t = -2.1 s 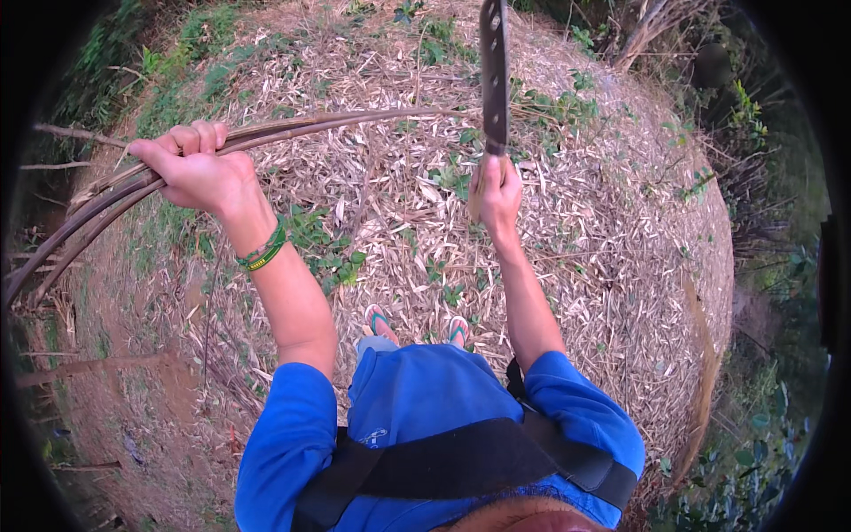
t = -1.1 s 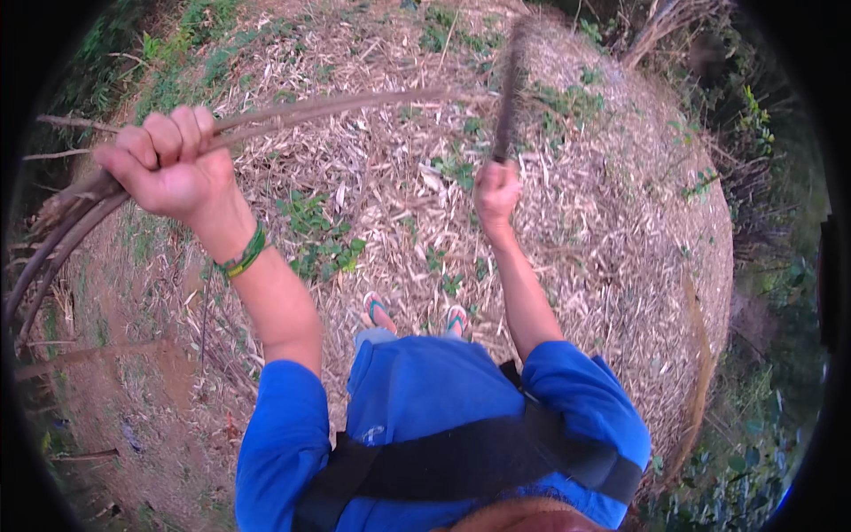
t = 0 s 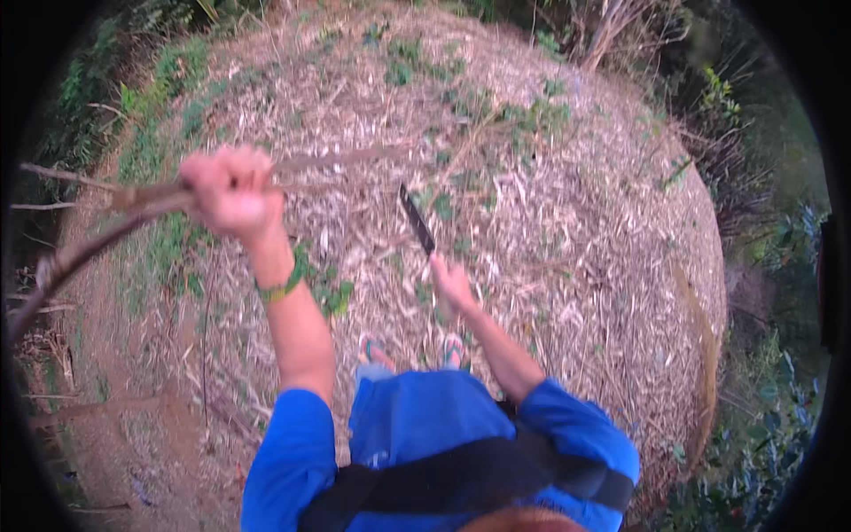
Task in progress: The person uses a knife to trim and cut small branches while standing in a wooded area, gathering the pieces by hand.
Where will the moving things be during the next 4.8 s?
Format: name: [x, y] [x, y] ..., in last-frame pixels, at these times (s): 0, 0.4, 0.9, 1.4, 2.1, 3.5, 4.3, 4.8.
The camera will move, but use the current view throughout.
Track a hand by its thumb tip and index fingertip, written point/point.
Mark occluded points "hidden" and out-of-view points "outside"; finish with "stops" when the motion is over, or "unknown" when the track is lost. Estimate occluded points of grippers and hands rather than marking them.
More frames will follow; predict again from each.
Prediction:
large knife with wooden handle: [427, 242] [499, 126] [461, 284] [544, 140] [478, 280] [356, 273] [321, 339] [318, 343]
bundle of thin branches: [219, 184] [215, 185] [184, 171] [200, 145] [168, 229] [274, 383] [277, 392] [294, 389]
left hand: [177, 171]/[220, 188] [120, 211]/[176, 207] [77, 194]/[132, 196] [80, 155]/[146, 156] [59, 264]/[91, 263] [214, 448]/[229, 439] [232, 428]/[241, 418] [263, 443]/[272, 435]
right hand: [436, 208]/[442, 236] [502, 160]/[488, 184] [463, 295]/[462, 316] [513, 170]/[489, 175] [475, 291]/[480, 304] [333, 307]/[336, 298] [305, 363]/[312, 355] [307, 367]/[314, 360]

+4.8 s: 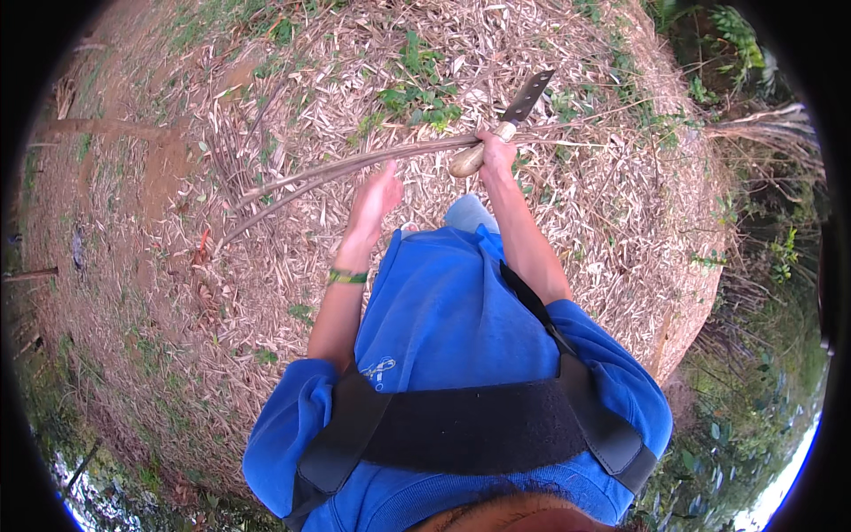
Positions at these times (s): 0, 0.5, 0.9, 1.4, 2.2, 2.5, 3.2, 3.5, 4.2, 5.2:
large knife with wooden handle: [512, 120] [502, 127] [514, 134] [533, 135] [516, 120] [489, 115] [452, 125] [433, 121] [380, 86] [600, 172]
bundle of thin branches: [406, 150] [444, 154] [462, 157] [446, 154] [364, 64] [78, 311] [145, 179] [145, 179] hidden hidden
long curved branch: hidden hidden hidden hidden [409, 151] [375, 161] [371, 195] [349, 198] [323, 123] [500, 19]
left hand: [395, 168]/[394, 169] [472, 164]/[452, 137] [472, 165]/[491, 146] [480, 153]/[482, 143] outside/[378, 2] unknown
right hand: [478, 132]/[487, 131] [469, 145]/[477, 142] [483, 154]/[492, 146] [507, 166]/[514, 151] [484, 127]/[489, 127] [465, 126]/[467, 126] [437, 138]/[440, 138] [423, 139]/[427, 139] [357, 108]/[363, 107] [570, 190]/[567, 187]

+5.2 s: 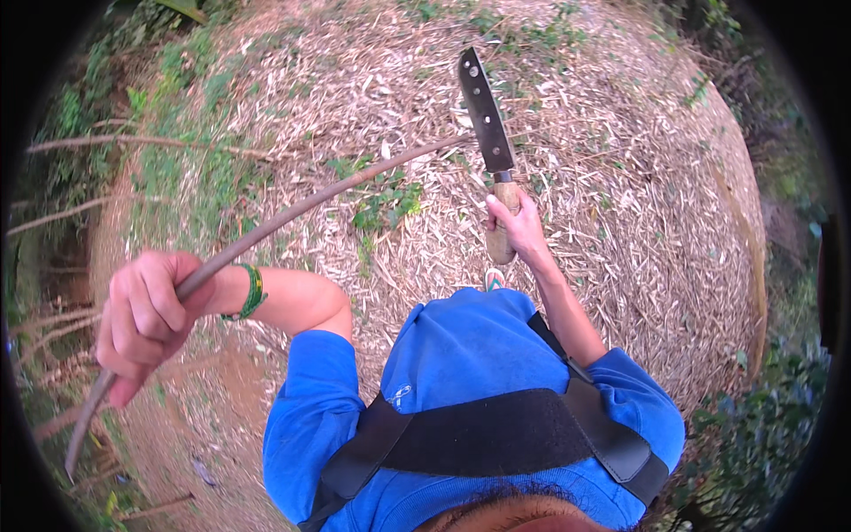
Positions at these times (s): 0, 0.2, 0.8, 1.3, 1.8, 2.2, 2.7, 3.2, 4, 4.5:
large knife with wooden handle: [499, 160] [493, 173] [471, 157] hidden [460, 164] [469, 152] [684, 8] [432, 168] [459, 149] [403, 52]
long curved branch: [253, 239] [213, 216] [210, 155] [211, 113] [201, 130] [167, 93] [167, 66] [207, 71] [150, 132] [184, 212]
left hand: [122, 415]/[148, 366] [75, 380]/[103, 343] [146, 207]/[192, 170] [128, 181]/[186, 129] [126, 164]/[190, 136] [56, 161]/[118, 115] unknown
right hand: [489, 199]/[491, 196] [482, 212]/[484, 210] [457, 191]/[467, 192] outside [455, 191]/[458, 193] [456, 182]/[463, 185] outside/[571, 0] [424, 192]/[427, 190] [452, 181]/[458, 185] [368, 67]/[377, 68]

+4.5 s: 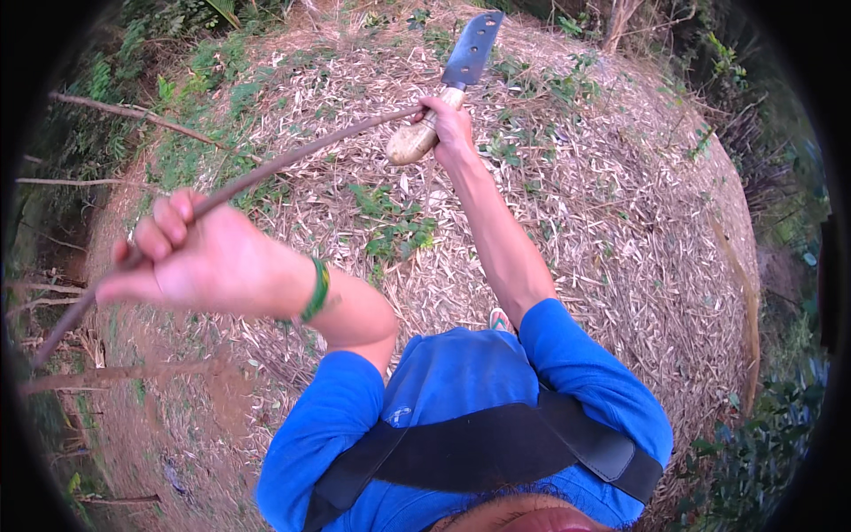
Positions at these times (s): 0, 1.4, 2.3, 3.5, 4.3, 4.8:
large knife with wooden handle: [455, 85] [502, 75] [403, 233] [509, 307] [552, 376] [534, 331]
long curved branch: [246, 182] [180, 151] [153, 163] hidden hidden hidden
dark branch with frayed end: hidden hidden hidden hidden [300, 284] [305, 303]
left hand: [99, 311]/[123, 238] [77, 235]/[120, 195] [55, 243]/[83, 216] [243, 329]/[237, 335] [309, 301]/[317, 314] [314, 323]/[317, 334]
right hand: [423, 94]/[428, 96] [427, 99]/[434, 96] [403, 261]/[411, 259] [511, 324]/[512, 328] [546, 391]/[548, 395] [530, 344]/[537, 350]

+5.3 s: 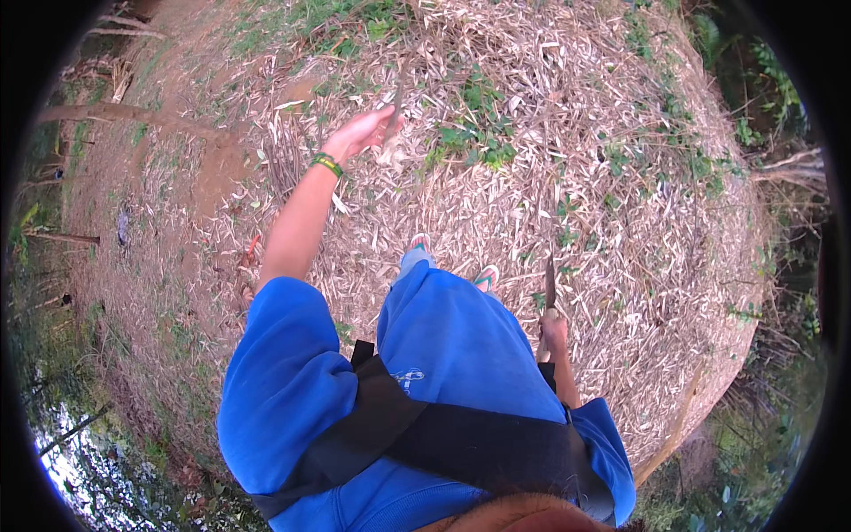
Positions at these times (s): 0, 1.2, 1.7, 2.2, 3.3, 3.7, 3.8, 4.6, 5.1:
large knife with wooden handle: [551, 303] [456, 140] [388, 66] [328, 22] outside [365, 128] [369, 117] [350, 91] [484, 17]
dark branch with frayed end: [396, 104] [184, 71] [224, 112] [204, 124] [197, 34] [200, 55] [194, 78] outside [160, 29]
left hand: [392, 111]/[399, 121] [120, 100]/[146, 106] [181, 132]/[201, 137] [166, 149]/[184, 152] [165, 37]/[186, 44] [167, 53]/[181, 59] [157, 77]/[171, 86] unknown
right hand: [541, 318]/[544, 325] [449, 161]/[454, 165] [387, 80]/[398, 85] [328, 33]/[339, 34] outside [357, 122]/[362, 122] [365, 136]/[368, 137] [373, 93]/[374, 89] [479, 15]/[490, 15]

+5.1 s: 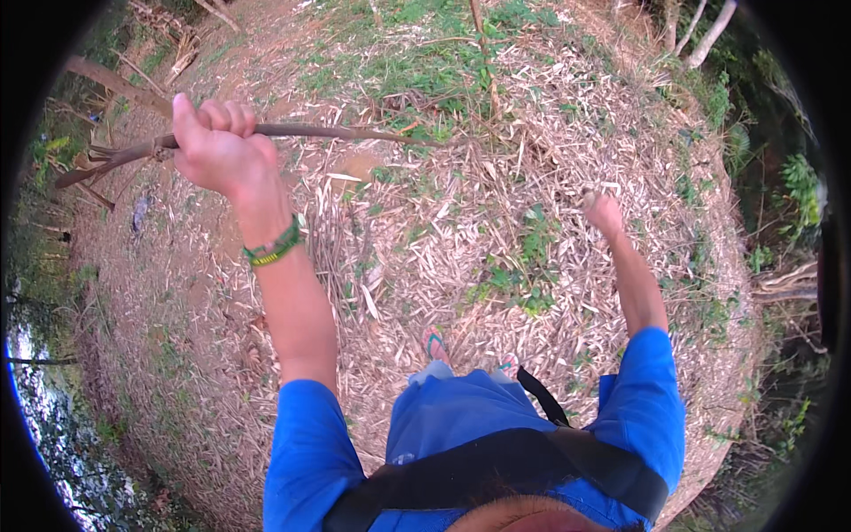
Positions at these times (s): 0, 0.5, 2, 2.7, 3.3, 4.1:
large knife with wooden handle: [590, 199] [458, 212] [530, 338] [557, 393] [555, 455] [568, 463]
dark branch with frayed end: [253, 129] [268, 134] [262, 346] hidden hidden hidden
left hand: [180, 99]/[201, 140] [202, 87]/[229, 152] [245, 327]/[245, 324] [407, 292]/[406, 298] [485, 361]/[476, 354] [520, 341]/[506, 340]
right hand: [588, 198]/[595, 198] [490, 194]/[479, 192] [534, 353]/[537, 356] [549, 402]/[547, 409] [547, 461]/[545, 465] [562, 464]/[558, 469]

